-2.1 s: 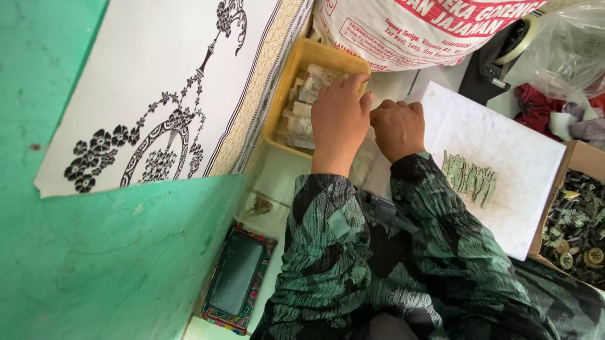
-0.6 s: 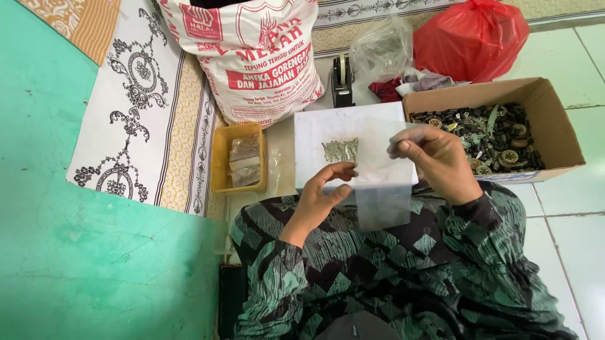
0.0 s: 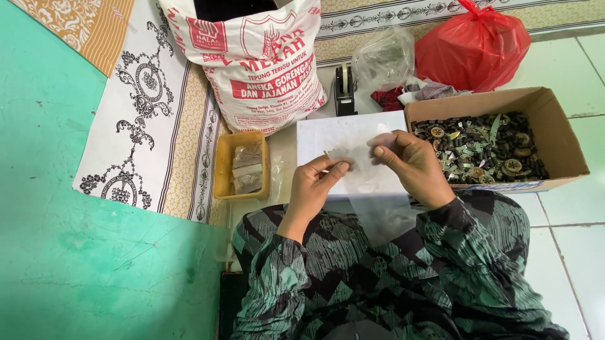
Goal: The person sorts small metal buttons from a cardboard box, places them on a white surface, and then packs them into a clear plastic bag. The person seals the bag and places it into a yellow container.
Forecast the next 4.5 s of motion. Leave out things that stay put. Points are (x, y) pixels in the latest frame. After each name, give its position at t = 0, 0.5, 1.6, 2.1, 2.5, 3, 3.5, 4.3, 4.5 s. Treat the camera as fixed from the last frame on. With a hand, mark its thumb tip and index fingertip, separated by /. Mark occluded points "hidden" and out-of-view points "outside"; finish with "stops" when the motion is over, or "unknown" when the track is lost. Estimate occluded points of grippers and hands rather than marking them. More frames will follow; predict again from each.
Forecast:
clear plastic bag: (374, 187) (267, 147) (310, 137) (309, 142) (304, 147) (292, 150) (286, 152) (289, 121) (291, 134)
bunch of green circuit strips: (359, 155) (359, 155) (362, 154) (347, 117) (309, 131) (285, 142) (279, 141) hidden hidden
left hand: (352, 163)/(355, 158) (247, 137)/(245, 139) (304, 146)/(299, 144) (304, 148)/(298, 146) (301, 147)/(296, 146) (294, 143)/(293, 141) (285, 143)/(286, 139) (284, 144)/(290, 138) (281, 141)/(289, 134)
right hand: (373, 148)/(368, 144) (367, 158)/(377, 151) (361, 156)/(363, 149) (347, 117)/(349, 108) (307, 131)/(305, 128) (291, 137)/(289, 135) (288, 134)/(287, 131) (274, 98)/(271, 93) (283, 121)/(278, 116)

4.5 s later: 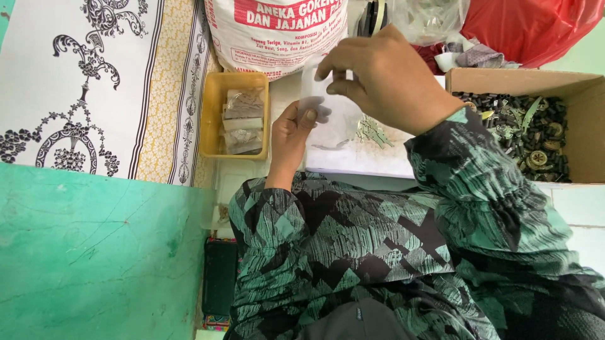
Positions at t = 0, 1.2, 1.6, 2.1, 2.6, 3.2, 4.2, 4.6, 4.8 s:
clear plastic bag: (331, 106) (371, 116) (368, 121) (355, 130) (345, 116) (331, 98) (342, 100) (341, 101) (353, 104)
bunch of green circuit strips: hidden (387, 128) (447, 87) (386, 100) (337, 142) hidden hidden hidden hidden
bunch of green circuit strips: hidden hidden hidden hidden hidden (354, 118) (385, 61) hidden hidden
left hand: (313, 112)/(320, 101) (349, 110)/(350, 106) (354, 115)/(350, 105) (350, 119)/(343, 107) (326, 107)/(326, 100) (316, 101)/(318, 96) (326, 107)/(324, 104) (324, 108)/(321, 104) (336, 112)/(332, 106)
right hand: (328, 86)/(324, 78) (390, 130)/(388, 123) (446, 83)/(465, 70) (387, 96)/(394, 93) (377, 90)/(379, 71) (357, 124)/(361, 114) (393, 54)/(406, 43) (386, 71)/(389, 63) (359, 124)/(377, 111)

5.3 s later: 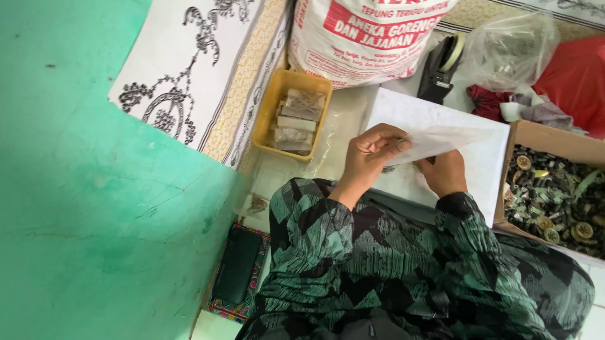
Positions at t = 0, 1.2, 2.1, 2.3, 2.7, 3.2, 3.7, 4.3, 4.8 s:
clear plastic bag: (435, 144) (413, 145) (417, 144) (414, 144) (425, 135) (430, 137) (435, 141) (465, 142) (447, 149)
bunch of green circuit strips: (427, 161) (481, 118) (474, 125) (460, 130) hidden hidden hidden hidden hidden
small green circuit strip: hidden hidden (392, 194) hidden hidden hidden hidden (505, 190) (534, 140)
left hand: (411, 145)/(409, 136) (398, 141)/(398, 137) (398, 141)/(396, 136) (398, 142)/(395, 137) (400, 136)/(397, 133) (402, 138)/(398, 135) (410, 142)/(406, 137) (444, 131)/(438, 126) (427, 143)/(427, 137)
right hand: (414, 157)/(428, 159) (467, 118)/(479, 108) (478, 122)/(487, 116) (468, 123)/(473, 118) (397, 210)/(392, 203) (381, 210)/(381, 205) (377, 211)/(378, 213) (488, 196)/(509, 169) (521, 139)/(529, 135)

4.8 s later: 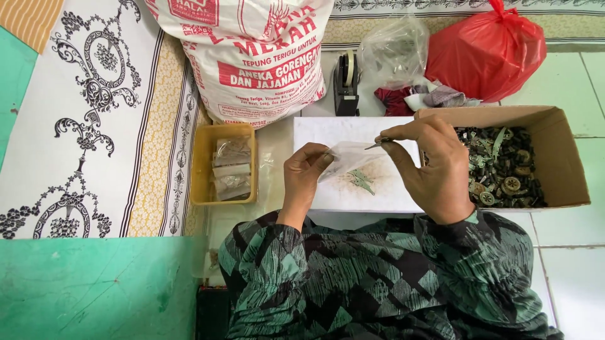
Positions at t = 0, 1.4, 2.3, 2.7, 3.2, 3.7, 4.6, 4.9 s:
clear plastic bag: (350, 159) (339, 159) (374, 174) (369, 179) (368, 182) (357, 184) (344, 173) (321, 164)
long green circuit strips: (361, 180) (366, 178) (384, 168) (443, 158) (457, 158) (391, 174) hidden hidden
left hand: (332, 158)/(330, 153) (319, 149)/(317, 147) (357, 157)/(351, 152) (353, 162)/(348, 156) (353, 167)/(348, 162) (346, 167)/(341, 163) (328, 171)/(330, 166) (305, 162)/(305, 158)
right hand: (384, 140)/(386, 136) (362, 180)/(371, 175) (381, 168)/(379, 163) (441, 147)/(443, 144) (458, 151)/(469, 140) (390, 168)/(392, 160) (366, 150)/(369, 146) (356, 191)/(363, 159)

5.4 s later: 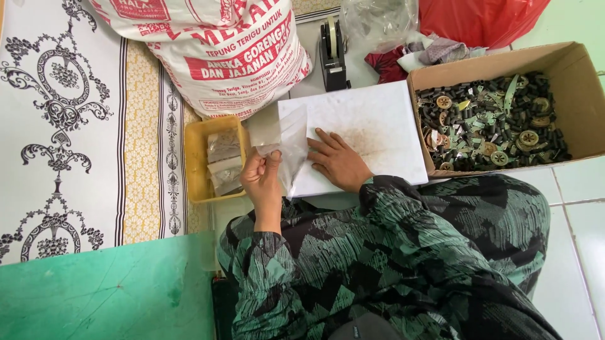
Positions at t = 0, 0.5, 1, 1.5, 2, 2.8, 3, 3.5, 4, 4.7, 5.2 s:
clear plastic bag: (284, 146) (299, 154) (294, 153) (296, 159) (327, 156) (317, 166) (316, 160) (298, 163) (295, 163) (288, 169) (304, 148)
pinch of small metal pieces: hidden hidden (363, 153) (372, 151) (374, 134) (321, 156) hidden hidden hidden hidden hidden
pinch of small metal pieces: hidden hidden hidden hidden (355, 170) (355, 170) (355, 170) (358, 155) (344, 133) hidden hidden
left hand: (278, 151)/(280, 153) (284, 147)/(284, 154) (274, 148)/(278, 148) (275, 152)/(280, 148) (304, 151)/(306, 146) (308, 154)/(308, 146) (294, 156)/(295, 149) (275, 158)/(275, 149) (273, 160)/(273, 152) (270, 162)/(271, 154) (321, 190)/(319, 162)
right hand: (312, 165)/(307, 156) (357, 153)/(351, 151) (366, 170)/(362, 146) (368, 161)/(371, 146) (385, 137)/(388, 126) (326, 143)/(325, 139) (348, 111)/(345, 109) (364, 155)/(365, 148) (358, 136)/(354, 129) (288, 177)/(291, 158) (284, 166)/(292, 155)

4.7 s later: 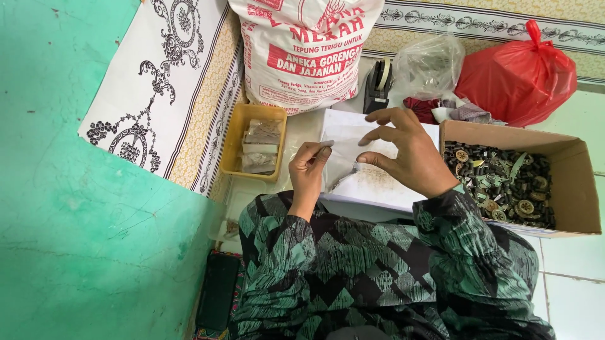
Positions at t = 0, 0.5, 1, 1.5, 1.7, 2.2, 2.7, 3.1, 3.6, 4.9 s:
clear plastic bag: (342, 157) (384, 134) (403, 126) (392, 156) (388, 154) (382, 152) (380, 149) (383, 139) (380, 155) (378, 160)
left hand: (329, 146)/(332, 140) (365, 183)/(365, 161) (400, 196)/(399, 176) (378, 172)/(374, 164) (370, 158)/(367, 152) (389, 176)/(397, 164) (400, 177)/(399, 147) (403, 176)/(399, 149) (385, 161)/(382, 138) (368, 137)/(368, 133)
right hand: (358, 156)/(365, 142) (407, 123)/(418, 116) (489, 162)/(510, 91) (397, 176)/(392, 173) (394, 169)/(389, 167) (415, 132)/(420, 119) (391, 113)/(393, 116) (375, 123)/(368, 120) (387, 123)/(397, 123) (392, 164)/(394, 162)

